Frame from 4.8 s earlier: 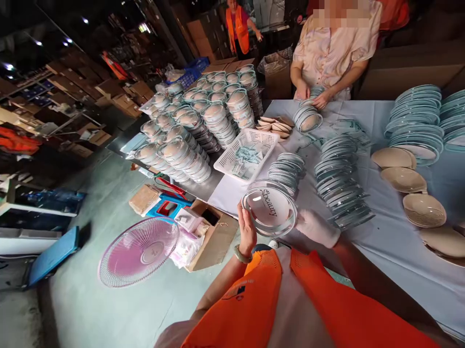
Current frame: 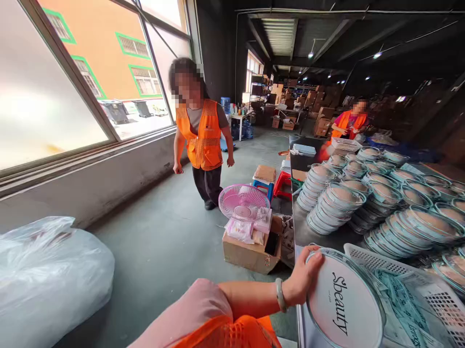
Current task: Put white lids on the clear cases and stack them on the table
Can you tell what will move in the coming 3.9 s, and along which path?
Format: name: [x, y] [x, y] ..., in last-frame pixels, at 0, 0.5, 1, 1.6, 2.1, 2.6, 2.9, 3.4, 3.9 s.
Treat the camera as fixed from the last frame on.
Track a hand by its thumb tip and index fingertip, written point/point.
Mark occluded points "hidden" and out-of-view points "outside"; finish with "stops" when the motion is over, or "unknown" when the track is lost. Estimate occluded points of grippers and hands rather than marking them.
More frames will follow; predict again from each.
clear round case with white Sbeauty lid: [344, 302] outside outside hidden hidden hidden hidden hidden hidden
left hand: [322, 256]/[322, 254] outside/[372, 337] outside unknown

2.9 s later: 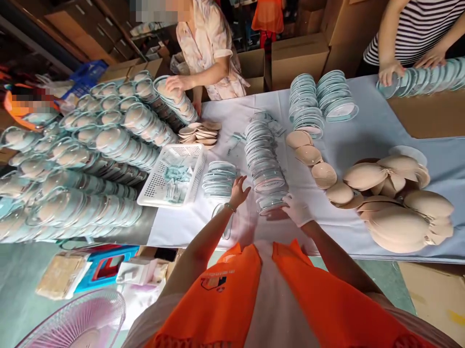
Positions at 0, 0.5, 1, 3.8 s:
clear round case with white Sbeauty lid: [273, 204] [300, 218] [313, 228] [236, 227]
clear round case with teal rim: [271, 190] [281, 196] [280, 195] hidden
left hand: [249, 187]/[247, 176] [278, 208]/[272, 189] [271, 195]/[274, 179] [214, 202]/[230, 199]
right hand: [284, 206]/[282, 202] [311, 226]/[311, 225] [324, 236]/[322, 232] [251, 210]/[234, 213]

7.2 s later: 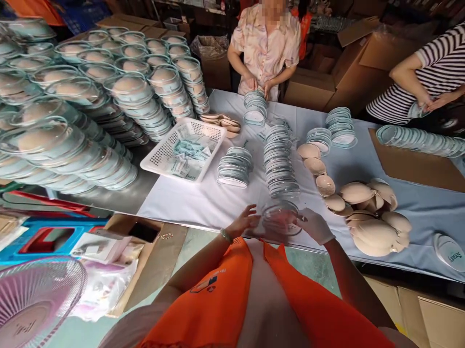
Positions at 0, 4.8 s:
clear round case with white Sbeauty lid: [280, 220] [351, 213]
left hand: [261, 215]/[257, 208] [403, 280]/[400, 276]

